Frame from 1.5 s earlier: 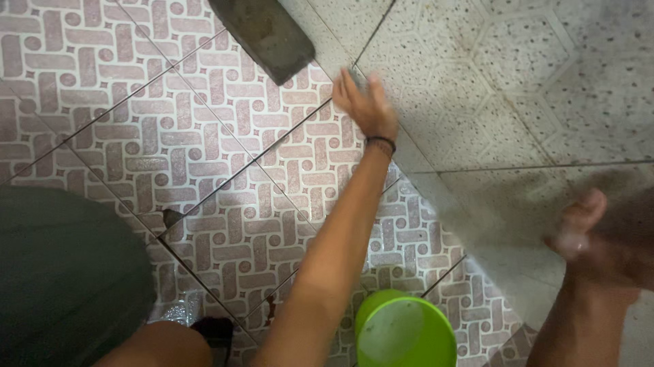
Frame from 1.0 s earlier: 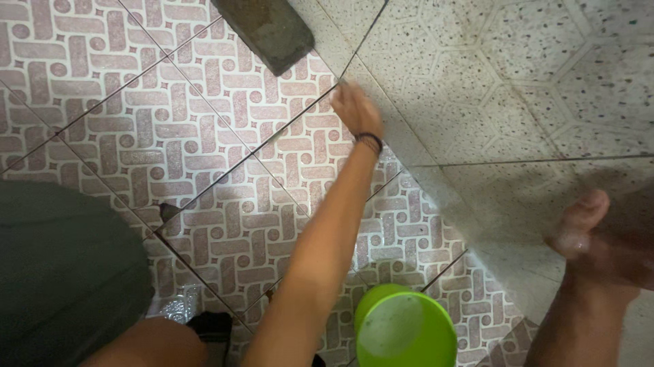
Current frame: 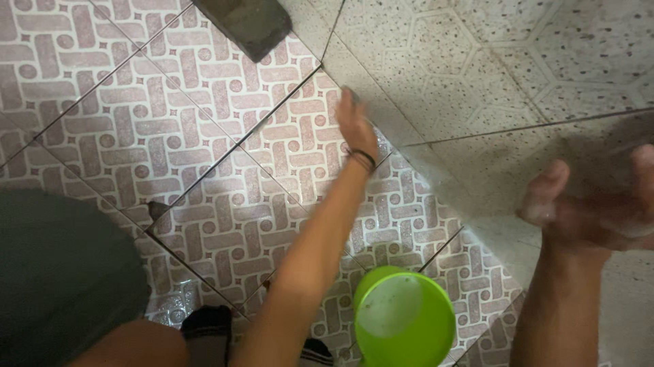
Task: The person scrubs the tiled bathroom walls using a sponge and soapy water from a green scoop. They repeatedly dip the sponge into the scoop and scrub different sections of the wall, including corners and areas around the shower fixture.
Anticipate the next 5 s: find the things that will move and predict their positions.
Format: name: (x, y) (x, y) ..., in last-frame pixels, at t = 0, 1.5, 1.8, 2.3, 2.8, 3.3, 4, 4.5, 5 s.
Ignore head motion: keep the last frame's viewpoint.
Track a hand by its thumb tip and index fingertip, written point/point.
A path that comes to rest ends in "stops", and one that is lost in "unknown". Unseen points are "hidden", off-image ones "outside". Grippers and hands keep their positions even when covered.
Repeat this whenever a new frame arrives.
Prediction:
grey steel wool scrubbing sponge: (354, 98) (387, 72) (429, 22) (400, 74) (383, 64) (423, 39) outside outside outside
left hand: (360, 99)/(345, 87) (434, 99)/(394, 58) (485, 92)/(439, 24) (416, 99)/(385, 69) (393, 79)/(363, 51) (454, 104)/(428, 41) (521, 97)/outside (610, 95)/outside (545, 75)/outside

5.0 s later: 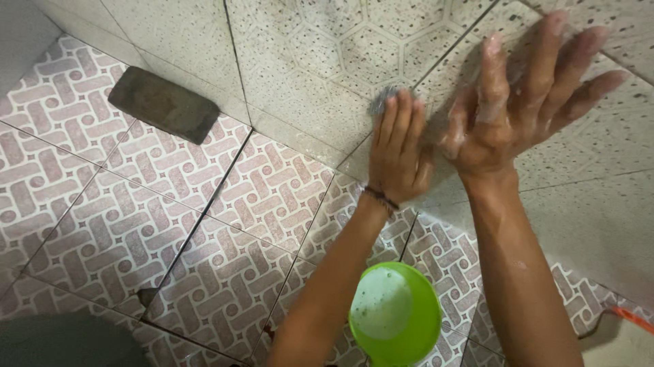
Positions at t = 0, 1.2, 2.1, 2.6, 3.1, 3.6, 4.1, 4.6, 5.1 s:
grey steel wool scrubbing sponge: (391, 103) outside (308, 37) outside outside outside outside outside outside
left hand: (423, 145)/(412, 102) (409, 29)/outside (359, 61)/(313, 6) (347, 2)/outside outside outside outside outside outside
right hand: (459, 90)/(484, 38) (468, 76)/(511, 14) (433, 43)/outside (436, 41)/outside (439, 40)/outside (435, 10)/outside unknown

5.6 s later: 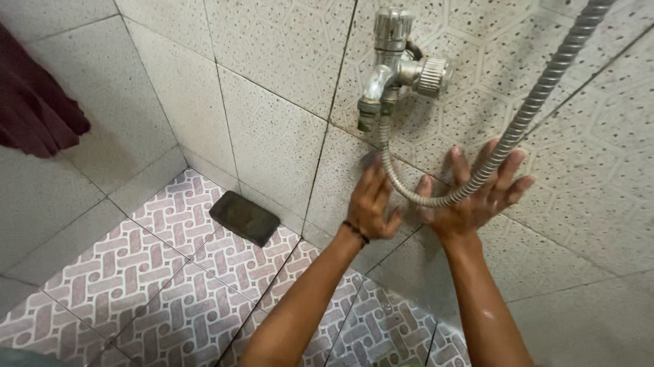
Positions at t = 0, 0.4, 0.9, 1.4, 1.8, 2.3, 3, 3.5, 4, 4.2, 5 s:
grey steel wool scrubbing sponge: (372, 163) (343, 145) (357, 149) (370, 168) (349, 163) (344, 167) (355, 220) (426, 220) (462, 210) (392, 188) (363, 215)
left hand: (395, 197)/(386, 159) (387, 174)/(357, 134) (392, 184)/(366, 145) (412, 205)/(391, 161) (406, 196)/(371, 159) (392, 184)/(354, 159) (391, 229)/(361, 204) (460, 250)/(451, 214) (465, 239)/(470, 205) (433, 225)/(405, 192) (390, 241)/(370, 209)
right hand: (428, 174)/(456, 146) (425, 174)/(455, 144) (425, 175)/(455, 144) (430, 183)/(445, 153) (525, 215)/(567, 198) (473, 222)/(507, 195) (459, 249)/(494, 222) (480, 289)/(518, 255) (489, 288)/(525, 260) (485, 283)/(525, 263) (407, 259)/(427, 233)

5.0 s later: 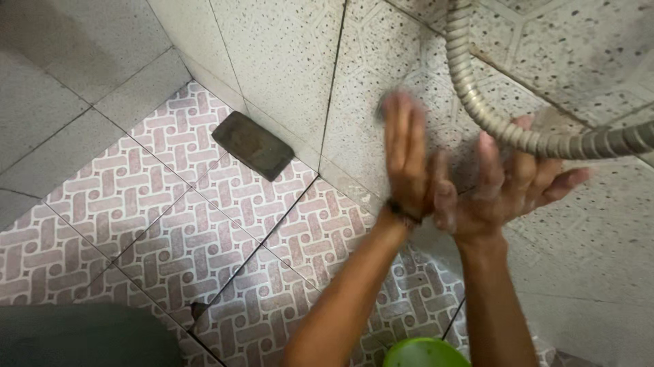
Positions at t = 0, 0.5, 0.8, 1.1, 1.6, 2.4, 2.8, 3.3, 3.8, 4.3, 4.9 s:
grey steel wool scrubbing sponge: (392, 107) (357, 143) (295, 110) (376, 108) (339, 70) (308, 47) (354, 42) (314, 161) (309, 116) (347, 124) (388, 172)
left hand: (428, 144)/(403, 98) (404, 160)/(367, 129) (331, 117)/(296, 93) (420, 150)/(390, 108) (393, 111)/(351, 62) (369, 78)/(321, 33) (408, 89)/(363, 39) (335, 149)/(306, 135) (349, 131)/(308, 105) (390, 152)/(354, 118) (413, 192)/(384, 164)
right hand: (449, 168)/(484, 132) (448, 171)/(482, 137) (499, 230)/(535, 175) (441, 164)/(473, 134) (444, 168)/(470, 138) (442, 176)/(467, 148) (440, 178)/(463, 151) (432, 181)/(456, 156) (428, 186)/(449, 161) (432, 183)/(454, 159) (465, 217)/(490, 199)

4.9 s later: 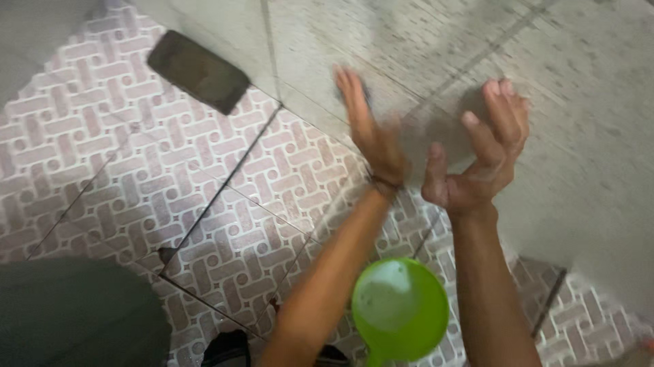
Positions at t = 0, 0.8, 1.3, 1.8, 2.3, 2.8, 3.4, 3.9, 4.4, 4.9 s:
grey steel wool scrubbing sponge: (355, 94) (388, 136) (449, 215) (419, 292) (525, 309) hidden hidden hidden hidden hidden
left hand: (385, 116)/(350, 83) (425, 134)/(380, 119) (448, 217)/(447, 207) (421, 255)/(422, 250) outside/(523, 340) unknown
right hand: (438, 142)/(467, 116) (606, 235)/(638, 221) (500, 256)/(517, 228) (418, 309)/(419, 284) (516, 318)/(512, 304) unknown

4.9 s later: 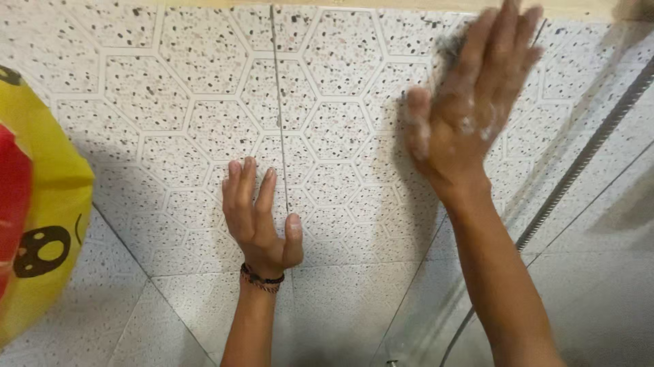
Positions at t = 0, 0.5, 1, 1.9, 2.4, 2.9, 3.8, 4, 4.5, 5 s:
grey steel wool scrubbing sponge: (457, 49) (382, 75) (352, 142) (324, 179) (349, 150) (411, 123) (346, 246) (393, 172) (327, 237) (320, 254)
left hand: (290, 213)/(269, 172) (284, 223)/(266, 178) (271, 227)/(251, 179) (299, 234)/(281, 188) (303, 241)/(283, 195) (306, 247)/(287, 207) (288, 260)/(272, 223) (289, 270)/(269, 229) (289, 284)/(265, 234) (286, 277)/(259, 233)
right hand: (413, 78)/(474, 10) (342, 108)/(382, 31) (333, 175)/(351, 121) (301, 215)/(307, 174) (342, 177)/(355, 137) (393, 155)/(425, 117) (329, 261)/(342, 232) (371, 196)/(402, 161) (314, 252)/(327, 221) (304, 269)/(309, 241)

